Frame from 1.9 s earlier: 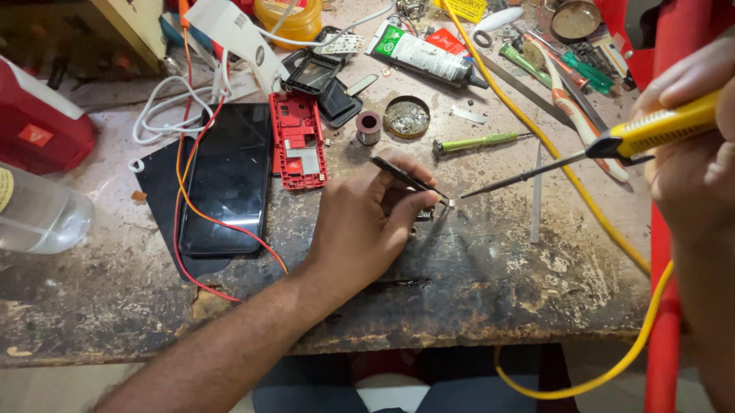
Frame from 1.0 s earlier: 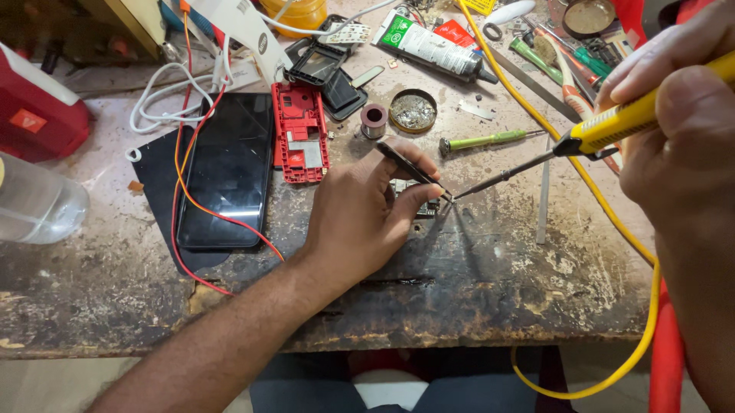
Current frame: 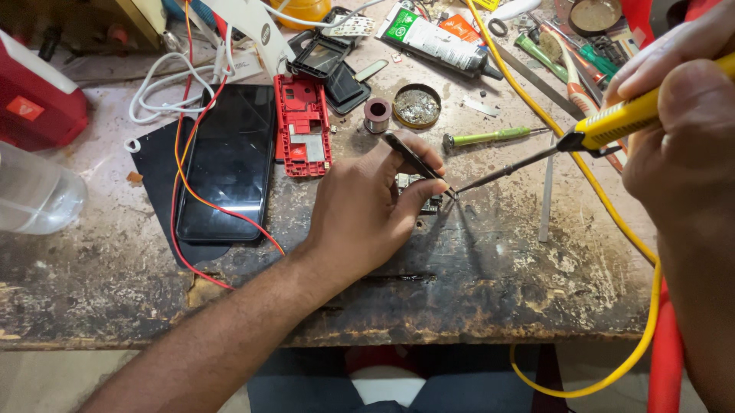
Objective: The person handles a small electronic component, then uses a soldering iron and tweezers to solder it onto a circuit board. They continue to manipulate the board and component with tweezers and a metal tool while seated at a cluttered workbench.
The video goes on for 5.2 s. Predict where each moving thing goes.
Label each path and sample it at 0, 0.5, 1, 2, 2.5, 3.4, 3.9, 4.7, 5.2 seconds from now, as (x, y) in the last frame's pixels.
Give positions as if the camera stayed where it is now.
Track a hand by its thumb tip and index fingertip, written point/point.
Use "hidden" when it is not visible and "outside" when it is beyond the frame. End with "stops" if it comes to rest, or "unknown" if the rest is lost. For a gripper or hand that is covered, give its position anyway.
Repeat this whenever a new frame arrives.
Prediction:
right hand: (680, 81)/(650, 113) (679, 78)/(648, 110) (680, 79)/(648, 109) (683, 76)/(653, 100) (688, 84)/(652, 102) (681, 65)/(650, 97) (687, 63)/(650, 99) (683, 60)/(651, 98) (680, 62)/(649, 98)

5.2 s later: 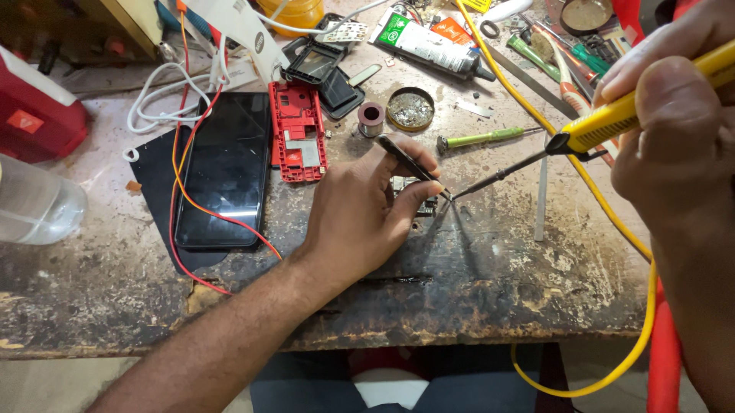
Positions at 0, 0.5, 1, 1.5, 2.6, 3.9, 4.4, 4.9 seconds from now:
yellow soldering iron: (581, 134) (581, 134) (581, 133) (585, 131) (586, 131) (531, 72) (609, 126) (590, 137)
dark metal tweezers: (412, 166) (412, 166) (413, 166) (413, 166) (414, 167) (412, 166) (414, 165) (431, 180)
left hand: (436, 184)/(425, 164) (438, 183)/(427, 162) (438, 184)/(427, 163) (437, 185)/(426, 163) (438, 186)/(427, 164) (436, 186)/(425, 162) (437, 186)/(425, 164) (447, 193)/(437, 175)
right hand: (657, 69)/(631, 102) (660, 71)/(632, 102) (656, 69)/(632, 105) (647, 61)/(629, 98) (664, 66)/(639, 101) (589, 53)/(569, 63) (689, 64)/(650, 93) (675, 78)/(647, 112)

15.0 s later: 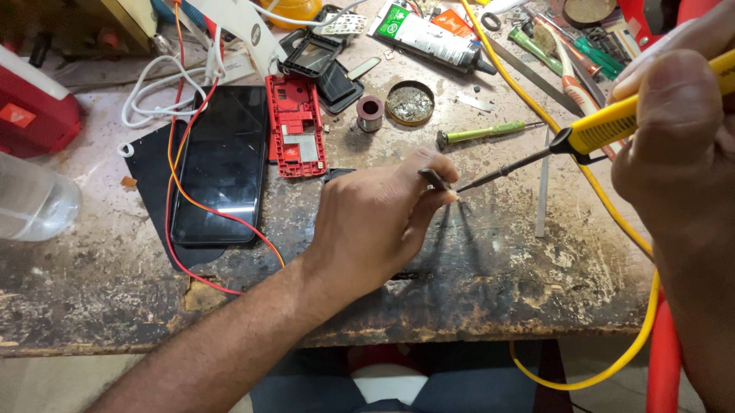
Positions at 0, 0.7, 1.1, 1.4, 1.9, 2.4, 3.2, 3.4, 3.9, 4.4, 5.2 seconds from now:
dark metal tweezers: (436, 181) (434, 179) (433, 177) (431, 178) (446, 208) (419, 165) (424, 170) (437, 184) (441, 189) stops
left hand: (451, 191)/(446, 173) (451, 191)/(445, 172) (450, 191)/(444, 171) (449, 191)/(444, 171) (430, 212)/(455, 197) (442, 184)/(432, 155) (445, 184)/(439, 167) (453, 194)/(446, 175) (457, 198)/(451, 180) stops

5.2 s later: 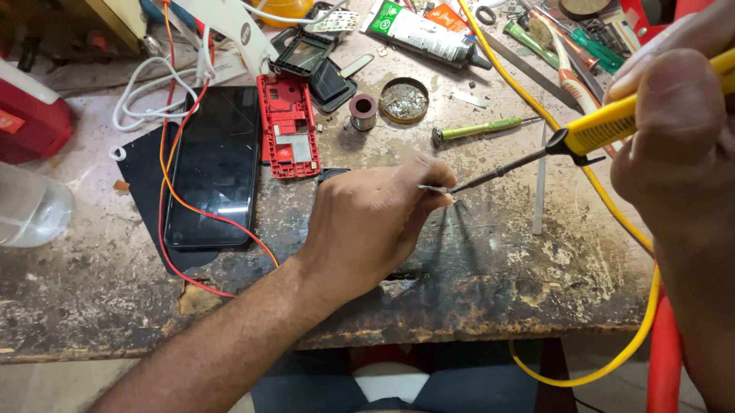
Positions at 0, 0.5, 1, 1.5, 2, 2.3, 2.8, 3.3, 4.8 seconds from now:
dark metal tweezers: (434, 188) (435, 190) (435, 189) (435, 189) (415, 164) (383, 141) (338, 130) (311, 113) (484, 199)
tiny silver electronic component: (450, 198) (451, 199) (451, 198) (451, 198) (448, 190) (433, 199) (433, 199) (433, 199) hidden
left hand: (448, 198)/(445, 179) (450, 198)/(447, 179) (450, 198)/(444, 179) (449, 198)/(446, 179) (437, 183)/(425, 161) (415, 166)/(405, 139) (365, 136)/(365, 104) (340, 124)/(333, 96) (362, 248)/(387, 199)

